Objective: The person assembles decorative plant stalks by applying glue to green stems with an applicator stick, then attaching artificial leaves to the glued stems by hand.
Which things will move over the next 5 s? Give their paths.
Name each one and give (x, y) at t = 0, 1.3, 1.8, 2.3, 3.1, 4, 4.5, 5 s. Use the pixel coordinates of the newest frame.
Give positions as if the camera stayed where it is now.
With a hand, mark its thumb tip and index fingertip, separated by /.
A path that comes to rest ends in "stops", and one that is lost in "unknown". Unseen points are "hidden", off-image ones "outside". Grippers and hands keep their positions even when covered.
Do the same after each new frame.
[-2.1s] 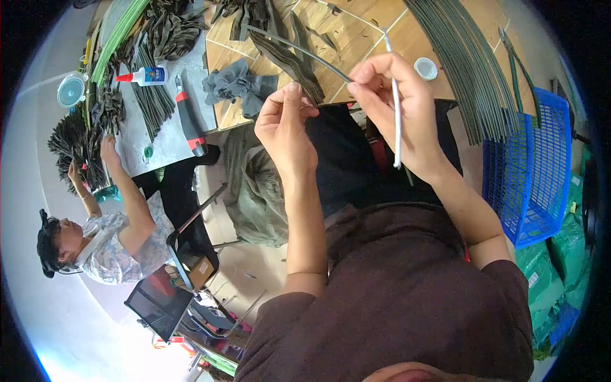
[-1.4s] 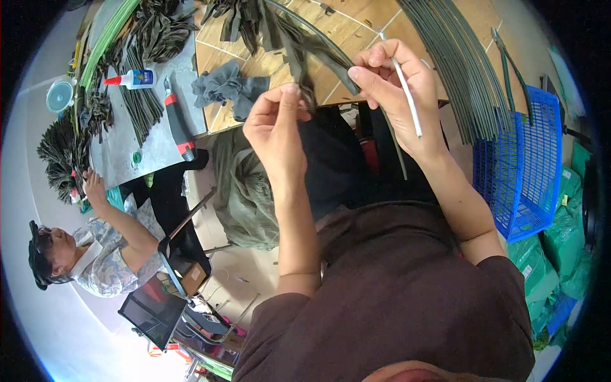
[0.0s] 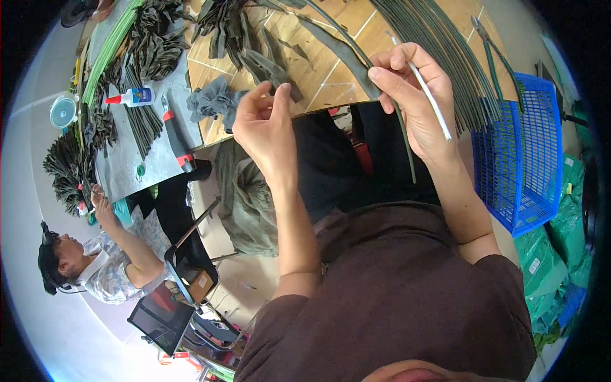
white glue applicator stick: (426, 88) (503, 101) (465, 122) (431, 114) (443, 143) (457, 98) (475, 3) outside
dark green hollow stem: (370, 65) (451, 66) (398, 84) (376, 85) (384, 112) (387, 45) (338, 51) (309, 34)
dark olive artificial leaf: (346, 53) (410, 34) (328, 40) (313, 37) (306, 52) hidden hidden hidden
dark olive artificial leaf: (271, 69) (279, 46) (271, 47) hidden hidden hidden hidden hidden
left hand: (280, 89)/(273, 89) (268, 73)/(255, 76) (330, 67)/(347, 64) (324, 58)/(332, 52) (303, 67)/(316, 69) (361, 59)/(363, 51) (306, 38)/(320, 36) (286, 28)/(288, 17)
right hand: (376, 74)/(391, 67) (456, 69)/(470, 67) (408, 96)/(435, 99) (389, 102)/(407, 104) (405, 136)/(424, 133) (430, 85)/(441, 87) outside outside

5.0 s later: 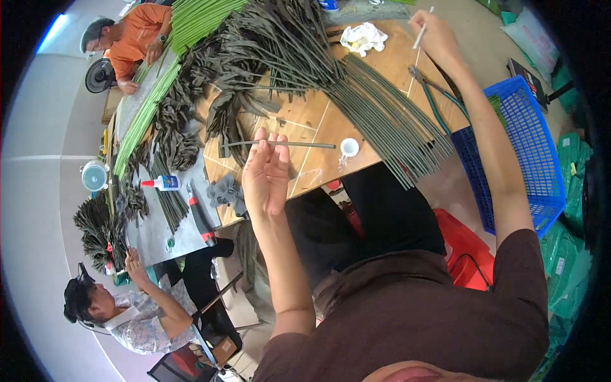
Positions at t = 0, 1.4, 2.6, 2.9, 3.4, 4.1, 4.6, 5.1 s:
white glue applicator stick: (423, 29) (448, 97) (503, 97) (511, 86) (523, 65) (458, 43) (432, 35) (427, 36)
dark green hollow stem: (277, 143) (235, 152) (265, 141) (260, 133) (276, 121) (276, 121) (279, 117) (286, 113)
thin light green wire: hidden (360, 4) (438, 18) (472, 2) hidden outside outside outside
left hand: (259, 144)/(261, 131) (220, 159)/(219, 142) (242, 156)/(237, 135) (239, 154)/(234, 131) (251, 154)/(248, 134) (253, 162)/(256, 157) (253, 164)/(255, 158) (255, 164)/(263, 158)
right hand: (412, 23)/(417, 25) (408, 84)/(409, 81) (449, 28)/(400, 10) (454, 21)/(414, 1) outside outside outside (395, 3)/(376, 6)

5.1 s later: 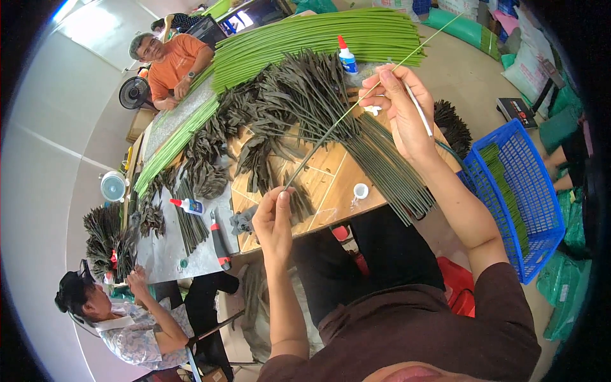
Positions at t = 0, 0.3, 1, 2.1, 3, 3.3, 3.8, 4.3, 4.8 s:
white glue applicator stick: (411, 95) (401, 99) (432, 99) (361, 127) (377, 92) (389, 87) (386, 120) (397, 129) (433, 159)
dark green hollow stem: (309, 156) (320, 155) (342, 153) (316, 176) (323, 168) (332, 169) (327, 183) (333, 192) (347, 195)
thin light green wire: (393, 70) (391, 66) (411, 58) (338, 65) (363, 67) (375, 65) (370, 93) (383, 111) hidden
left hand: (282, 194)/(288, 191) (294, 194)/(304, 194) (303, 210)/(310, 205) (303, 228)/(311, 221) (292, 244)/(301, 239) (294, 244)/(303, 240) (289, 243)/(296, 241) (290, 247)/(297, 242) (306, 244)/(310, 240)
right hand: (390, 73)/(377, 75) (377, 83)/(362, 85) (397, 76)/(382, 81) (315, 112)/(310, 130) (353, 87)/(372, 45) (365, 82)/(397, 34) (356, 126)/(393, 67) (364, 138)/(407, 78) (393, 132)/(390, 121)

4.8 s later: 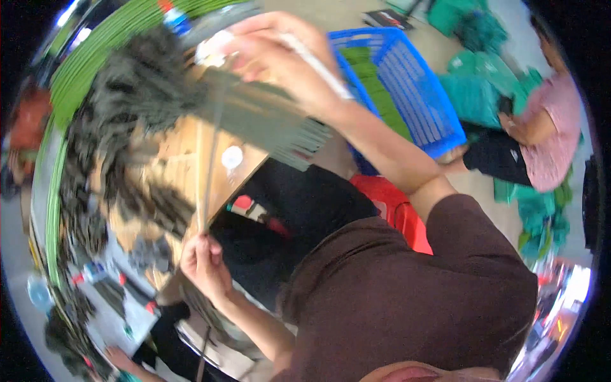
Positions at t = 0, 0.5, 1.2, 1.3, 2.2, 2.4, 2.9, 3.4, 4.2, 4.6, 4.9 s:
white glue applicator stick: (310, 59) (300, 66) (305, 27) (304, 28) (298, 139) (300, 144) (296, 191) (286, 211) stops
dark green hollow stem: (211, 158) (215, 149) (241, 146) (243, 144) (246, 121) (248, 134) (221, 174) (211, 202) (215, 202) (218, 200) (220, 200)
dark olive artificial leaf: hidden hidden hidden hidden hidden (153, 197) (147, 184) (151, 186) (162, 190) (170, 187) (175, 188)
left hand: (199, 241)/(202, 234) (204, 229)/(208, 219) (192, 215)/(237, 191) (205, 209)/(243, 189) (271, 174)/(287, 174) (203, 192)/(201, 190) (161, 197)/(165, 199) (164, 200)/(167, 190) (172, 196)/(174, 191) (181, 192)/(180, 189) (186, 192)/(183, 189)
right hand: (241, 43)/(234, 35) (244, 55)/(225, 48) (258, 30)/(254, 15) (258, 32)/(253, 18) (247, 131)/(236, 127) (252, 142)/(242, 140) (262, 197)/(250, 191) (256, 215)/(243, 208) (254, 212)/(241, 204) stops

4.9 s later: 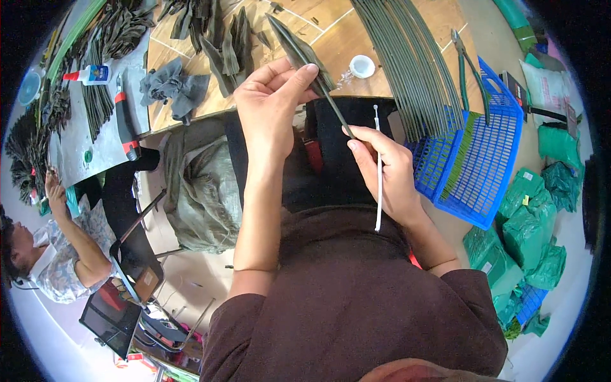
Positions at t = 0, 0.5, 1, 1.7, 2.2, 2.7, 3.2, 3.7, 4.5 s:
white glue applicator stick: (380, 168) (432, 150) (425, 83) (404, 102) (406, 108) (394, 133) (397, 132) (385, 139) (418, 133)
dark green hollow stem: (334, 107) (329, 117) (335, 113) (343, 108) (344, 109) (342, 104) (349, 102) (341, 105) (340, 96)
dark olive artificial leaf: (302, 54) (295, 58) (303, 54) (315, 54) (314, 56) (308, 55) (318, 55) (312, 52) (313, 46)
left hand: (310, 69)/(304, 63) (299, 72)/(296, 70) (309, 66)/(303, 62) (321, 66)/(316, 60) (322, 69)/(318, 63) (316, 69)/(311, 61) (316, 83)/(320, 64) (334, 85)/(325, 63) (321, 71)/(315, 63)
right hand: (353, 144)/(349, 128) (423, 122)/(408, 102) (393, 75)/(383, 74) (368, 93)/(355, 89) (370, 99)/(357, 95) (348, 121)/(366, 106) (350, 112)/(369, 101) (342, 118)/(357, 109) (378, 109)/(367, 101)

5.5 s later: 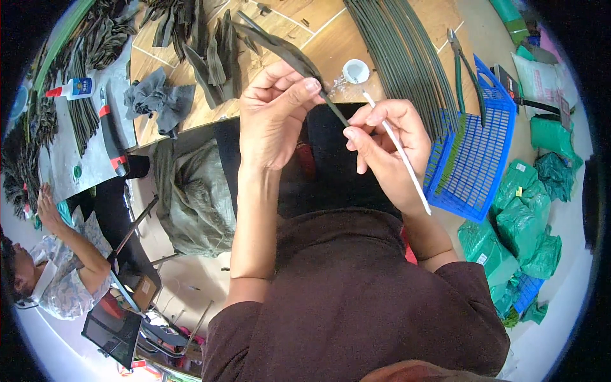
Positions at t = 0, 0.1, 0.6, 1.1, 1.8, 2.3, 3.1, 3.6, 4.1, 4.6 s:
white glue applicator stick: (399, 148) (394, 152) (393, 147) (385, 143) (395, 137) (396, 139) (386, 129) (392, 124) (391, 123) (424, 83)
dark green hollow stem: (334, 109) (330, 111) (332, 111) (331, 102) (343, 91) (342, 93) (329, 98) (333, 94) (335, 94) (321, 92)
dark olive artificial leaf: (289, 53) (284, 51) (286, 48) (283, 38) (308, 32) (304, 30) (287, 35) (300, 37) (303, 37) (294, 42)
dark olive artificial leaf: hidden hidden hidden (221, 44) (225, 43) (244, 34) (277, 38) (285, 30) (288, 29) (284, 37)
left hand: (303, 84)/(301, 67) (305, 84)/(303, 65) (312, 91)/(313, 72) (321, 81)/(327, 87) (215, 61)/(208, 70) (255, 62)/(253, 53) (299, 74)/(301, 56) (310, 71)/(305, 57) (316, 66)/(310, 61) (303, 63)/(298, 67)
right hand: (350, 134)/(369, 118) (347, 137)/(366, 121) (345, 135)/(365, 118) (342, 127)/(361, 114) (353, 117)/(372, 106) (353, 118)/(372, 110) (344, 120)/(357, 107) (349, 112)/(358, 102) (352, 109)/(359, 103) (393, 66)/(379, 64)

